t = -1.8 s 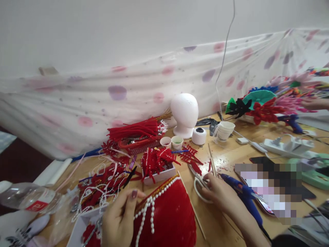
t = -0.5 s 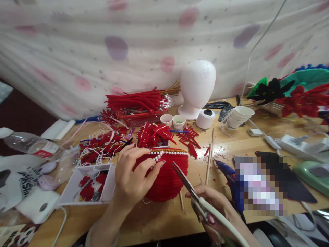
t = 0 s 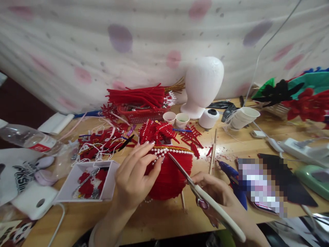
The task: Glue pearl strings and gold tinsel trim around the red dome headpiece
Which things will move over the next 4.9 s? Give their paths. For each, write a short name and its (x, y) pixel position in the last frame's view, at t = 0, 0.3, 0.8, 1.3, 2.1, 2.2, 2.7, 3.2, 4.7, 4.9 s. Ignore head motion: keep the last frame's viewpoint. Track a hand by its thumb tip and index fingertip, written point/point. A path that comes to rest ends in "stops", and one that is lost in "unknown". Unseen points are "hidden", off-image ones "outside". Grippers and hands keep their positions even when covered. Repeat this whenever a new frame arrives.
red dome headpiece: (167, 174) (168, 174) (169, 174) (169, 175) (169, 177) (169, 178) (163, 177) (164, 175) (161, 178) (161, 178)
white-handled scissors: (198, 190) (198, 186) (200, 186) (206, 194) (195, 190) (193, 190) (192, 189) (196, 191) stops
short pearl string piece: (160, 156) (161, 157) (165, 156) (163, 156) (161, 158) (161, 158) (125, 170) hidden (123, 161) (123, 161)
long pearl string: (149, 200) (148, 198) (150, 198) (151, 199) (144, 184) (143, 182) (140, 175) (139, 182) (152, 179) (153, 179)
left hand: (157, 158)/(157, 158) (159, 159)/(159, 160) (159, 158)/(161, 160) (155, 157)/(160, 159) (157, 158)/(157, 161) (158, 156)/(158, 161) (116, 166)/(117, 168) (121, 177)/(125, 172) (149, 176)/(153, 174) (152, 176)/(154, 175)
right hand: (193, 202)/(187, 187) (196, 201)/(190, 184) (199, 204)/(191, 183) (203, 209)/(195, 191) (191, 203)/(187, 187) (188, 205)/(185, 188) (190, 209)/(184, 186) (193, 201)/(185, 189) (194, 208)/(189, 190) (195, 207)/(188, 187)

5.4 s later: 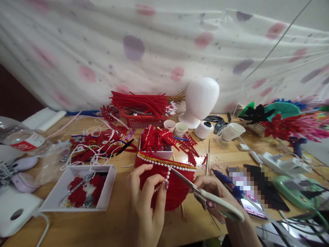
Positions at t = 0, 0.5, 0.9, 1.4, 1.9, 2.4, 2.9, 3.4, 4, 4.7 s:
red dome headpiece: (167, 184) (166, 185) (165, 185) (160, 188) (162, 187) (163, 185) (164, 186) (163, 186) (166, 187) (172, 198)
white-handled scissors: (200, 192) (199, 192) (199, 191) (204, 191) (198, 182) (198, 181) (199, 182) (198, 183) (202, 185) (193, 183)
long pearl string: (163, 186) (165, 187) (167, 185) (132, 174) hidden hidden hidden hidden hidden hidden
left hand: (159, 183)/(163, 180) (158, 184)/(166, 182) (158, 184)/(166, 182) (128, 177)/(131, 174) (149, 178)/(157, 169) (149, 177)/(158, 170) (150, 180)/(157, 172) (153, 181)/(156, 169) (158, 176)/(152, 177) (154, 172)/(153, 175)
right hand: (207, 209)/(192, 192) (208, 205)/(191, 190) (207, 204)/(190, 192) (207, 204)/(191, 192) (200, 186)/(184, 179) (197, 186)/(185, 181) (199, 185)/(187, 184) (199, 186)/(188, 188) (199, 190)/(190, 179) (198, 183)/(194, 183)

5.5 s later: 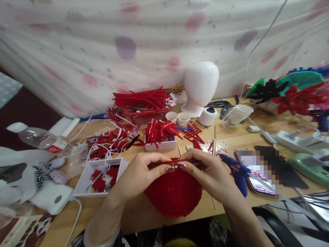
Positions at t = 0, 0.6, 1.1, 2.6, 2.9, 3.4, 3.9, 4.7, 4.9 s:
red dome headpiece: (173, 188) (174, 189) (175, 198) (167, 195) (166, 195) (166, 181) (162, 176) (156, 179) (155, 181)
left hand: (171, 166)/(176, 166) (177, 161)/(165, 175) (186, 174)/(176, 181) (166, 162)/(167, 167) (166, 164)/(164, 165) (157, 155)/(158, 160) (145, 155)/(147, 153) (138, 157)/(142, 146) (149, 159)/(147, 154)
right hand: (178, 162)/(177, 166) (185, 153)/(191, 168) (179, 164)/(183, 175) (174, 163)/(170, 165) (191, 151)/(180, 162) (231, 146)/(221, 176) (242, 150)/(236, 178) (201, 147)/(202, 139) (207, 145)/(196, 149)

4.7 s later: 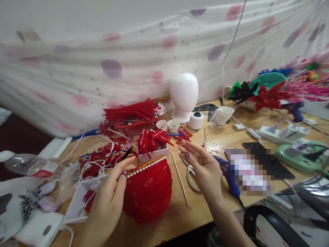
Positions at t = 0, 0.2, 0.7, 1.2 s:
red dome headpiece: (147, 191) (146, 193) (148, 198) (150, 197)
left hand: (126, 171)/(132, 158) (138, 172)/(138, 166) (119, 177)/(119, 175) (113, 169)/(117, 172)
right hand: (186, 153)/(186, 145) (191, 150)/(183, 155) (196, 150)/(194, 136) (182, 155)/(180, 172)

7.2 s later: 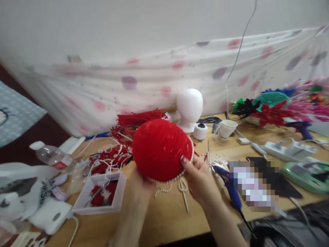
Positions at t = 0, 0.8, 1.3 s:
red dome headpiece: (162, 151) (199, 154) (178, 182)
long pearl string: (166, 191) (159, 189) (124, 176)
left hand: (145, 153)/(153, 151) (160, 181)/(161, 183) (123, 173)/(125, 172)
right hand: (184, 158)/(177, 152) (228, 147)/(219, 140) (199, 159)/(188, 156)

